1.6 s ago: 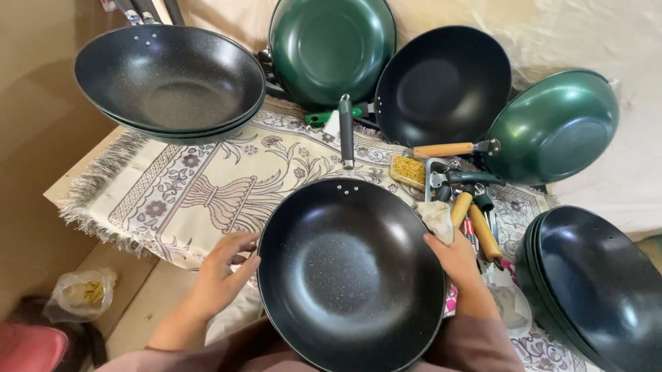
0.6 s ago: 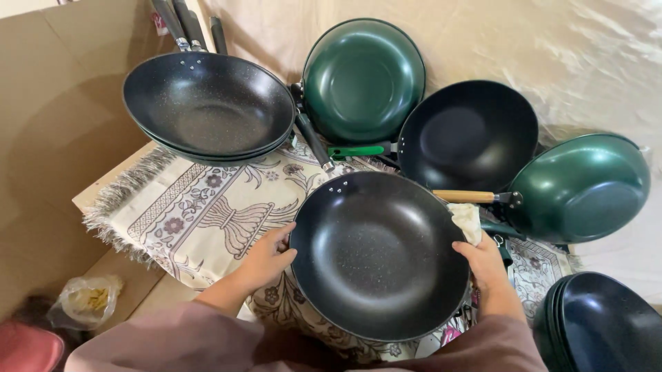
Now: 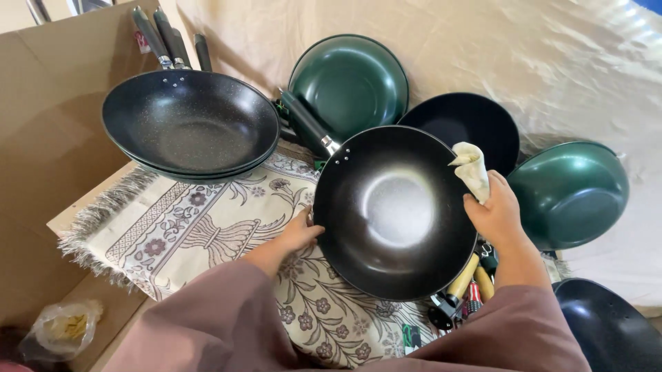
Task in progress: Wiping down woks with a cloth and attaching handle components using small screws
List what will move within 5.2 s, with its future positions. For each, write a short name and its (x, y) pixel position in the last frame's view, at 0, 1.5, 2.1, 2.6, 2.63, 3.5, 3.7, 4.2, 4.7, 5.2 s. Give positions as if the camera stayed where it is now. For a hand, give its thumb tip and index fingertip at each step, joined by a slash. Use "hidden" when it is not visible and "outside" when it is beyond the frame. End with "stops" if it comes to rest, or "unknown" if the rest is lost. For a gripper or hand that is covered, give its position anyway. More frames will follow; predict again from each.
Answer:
green wok with black handle: (395, 213) (351, 237) (348, 246) (357, 232) (356, 234) (342, 253) (355, 256) (361, 238) (357, 240) (350, 249)
stained white cloth: (472, 170) (342, 282) (388, 196) (328, 256) (331, 263) (347, 192) (334, 213) (379, 280) (417, 209) (334, 206)
left hand: (325, 229)/(311, 208) (309, 179)/(318, 173) (310, 191)/(317, 175) (310, 187)/(318, 175) (310, 187)/(318, 175) (310, 191)/(318, 178) (307, 184)/(315, 185) (321, 192)/(322, 176) (318, 195)/(319, 177) (304, 176)/(320, 174)
right hand: (464, 197)/(476, 179) (334, 310)/(325, 294) (388, 187)/(383, 174) (306, 286)/(297, 252) (310, 291)/(305, 259) (337, 186)/(335, 172) (312, 226)/(313, 193) (366, 301)/(382, 273) (414, 200)/(405, 194) (316, 219)/(315, 188)

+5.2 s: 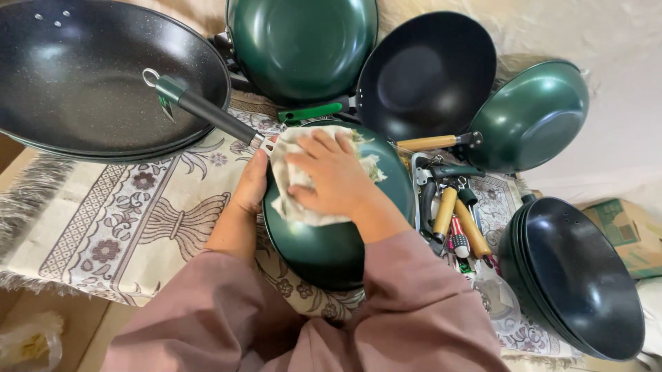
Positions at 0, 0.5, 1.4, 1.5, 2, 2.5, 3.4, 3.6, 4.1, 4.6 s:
green wok with black handle: (333, 217) (344, 204) (330, 214) (334, 214) (346, 200) (345, 204) (352, 191) (348, 196) (348, 201) (340, 223)
stained white cloth: (310, 176) (380, 252) (324, 154) (316, 163) (345, 261) (415, 194) (324, 221) (348, 261) (416, 188) (334, 161)
left hand: (267, 143)/(284, 136) (282, 156)/(283, 135) (278, 162)/(279, 140) (272, 153)/(281, 136) (284, 160)/(284, 138) (283, 160)/(282, 137) (266, 147)/(290, 132) (282, 157)/(285, 138) (287, 160)/(283, 137) (293, 167)/(292, 142)
right hand: (292, 194)/(284, 158) (368, 273)/(387, 240) (316, 152)/(313, 131) (297, 172)/(295, 145) (322, 277)/(329, 254) (413, 186)/(412, 174) (299, 265)/(290, 232) (325, 281)/(330, 261) (420, 177)/(414, 166) (330, 167)/(321, 139)

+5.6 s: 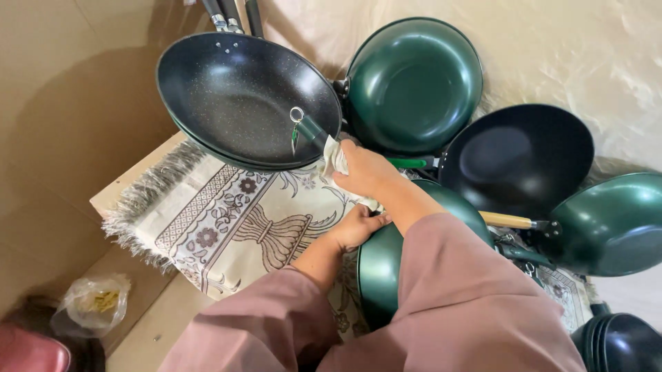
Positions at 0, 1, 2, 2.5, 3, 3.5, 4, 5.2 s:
green wok with black handle: (398, 253) (452, 220) (451, 221) (433, 220) (419, 271) (430, 278) (435, 293) (389, 258)
stained white cloth: (334, 160) (313, 141) (314, 144) (336, 168) (504, 287) outside outside outside
left hand: (397, 217)/(389, 224) (409, 220)/(407, 216) (397, 219)/(395, 203) (390, 219)/(389, 206) (385, 224)/(381, 195) (389, 225)/(384, 197) (382, 216)/(374, 193) (250, 288)/(206, 242)
right hand: (333, 175)/(347, 155) (304, 143)/(325, 132) (311, 160)/(328, 139) (340, 188)/(358, 172) (514, 295)/(531, 263) outside/(534, 360) outside (486, 268)/(486, 254)

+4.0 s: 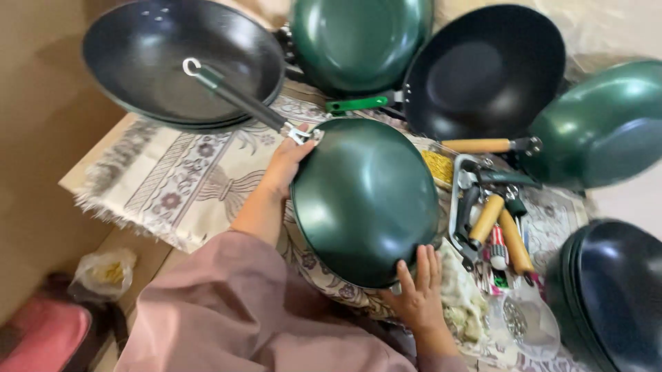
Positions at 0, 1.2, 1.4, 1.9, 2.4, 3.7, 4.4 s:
green wok with black handle: (365, 203) (313, 175) (290, 184) (223, 114) (196, 44) (196, 67) (196, 67)
left hand: (312, 142)/(308, 124) (181, 209)/(145, 180) (209, 243)/(192, 205) (118, 149)/(75, 103) (94, 59)/(68, 27) (206, 188)/(181, 155) (259, 259)/(260, 237)
right hand: (378, 282)/(400, 263) (394, 167)/(397, 155) (378, 172)/(380, 161) (333, 109)/(337, 92) (294, 64)/(308, 41) (270, 138)/(281, 118) (387, 309)/(388, 292)

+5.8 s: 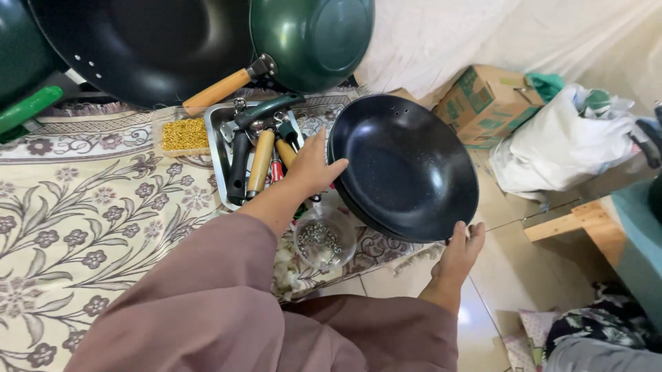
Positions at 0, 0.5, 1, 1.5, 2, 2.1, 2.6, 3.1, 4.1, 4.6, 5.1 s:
green wok without handle: (405, 167) (404, 164) (400, 163) (407, 146) (400, 162) (396, 172) (255, 176) (53, 193) outside (84, 237) (99, 253)
left hand: (348, 161)/(323, 129) (337, 155)/(344, 141) (333, 156)/(343, 142) (334, 163)/(341, 152) (302, 182)/(306, 173) (293, 192)/(294, 188) (95, 278)/(85, 271) outside outside outside outside
right hand: (462, 222)/(482, 225) (445, 220)/(466, 210) (456, 226)/(477, 222) (426, 249)/(429, 240) (414, 262)/(403, 236) (400, 262)/(394, 240) (296, 281)/(304, 245) (126, 265)/(139, 250) (57, 182)/(76, 165) (167, 220)/(155, 213) (174, 273)/(200, 239)

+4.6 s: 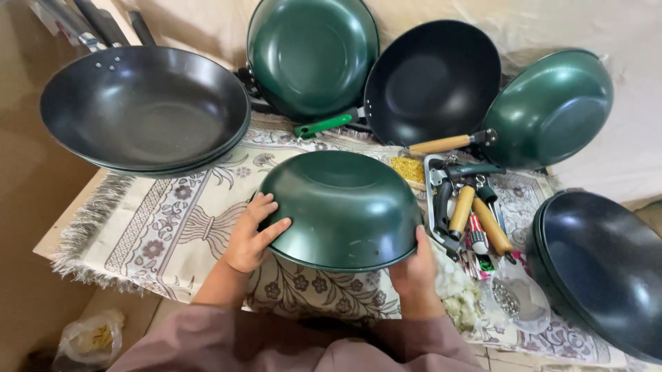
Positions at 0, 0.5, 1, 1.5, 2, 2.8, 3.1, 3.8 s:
stained white cloth: (457, 295) (457, 295) (457, 295) (457, 295) (457, 295) (457, 295) (457, 295) (431, 280)
green wok without handle: (339, 211) (321, 226) (311, 223) (308, 221) (302, 219) stops
left hand: (276, 236)/(289, 223) (274, 283)/(288, 257) (336, 296)/(342, 279) (357, 276)/(367, 263) (438, 259)/(457, 246) (424, 260)/(443, 239) (425, 263)/(437, 233) (422, 275)/(430, 253)
right hand: (420, 221)/(403, 213) (385, 263)/(402, 246) (372, 281)/(375, 256) (374, 284)/(379, 252) (440, 253)/(438, 238) (430, 254)/(424, 246) (448, 249)/(449, 235) (467, 256)/(481, 244)

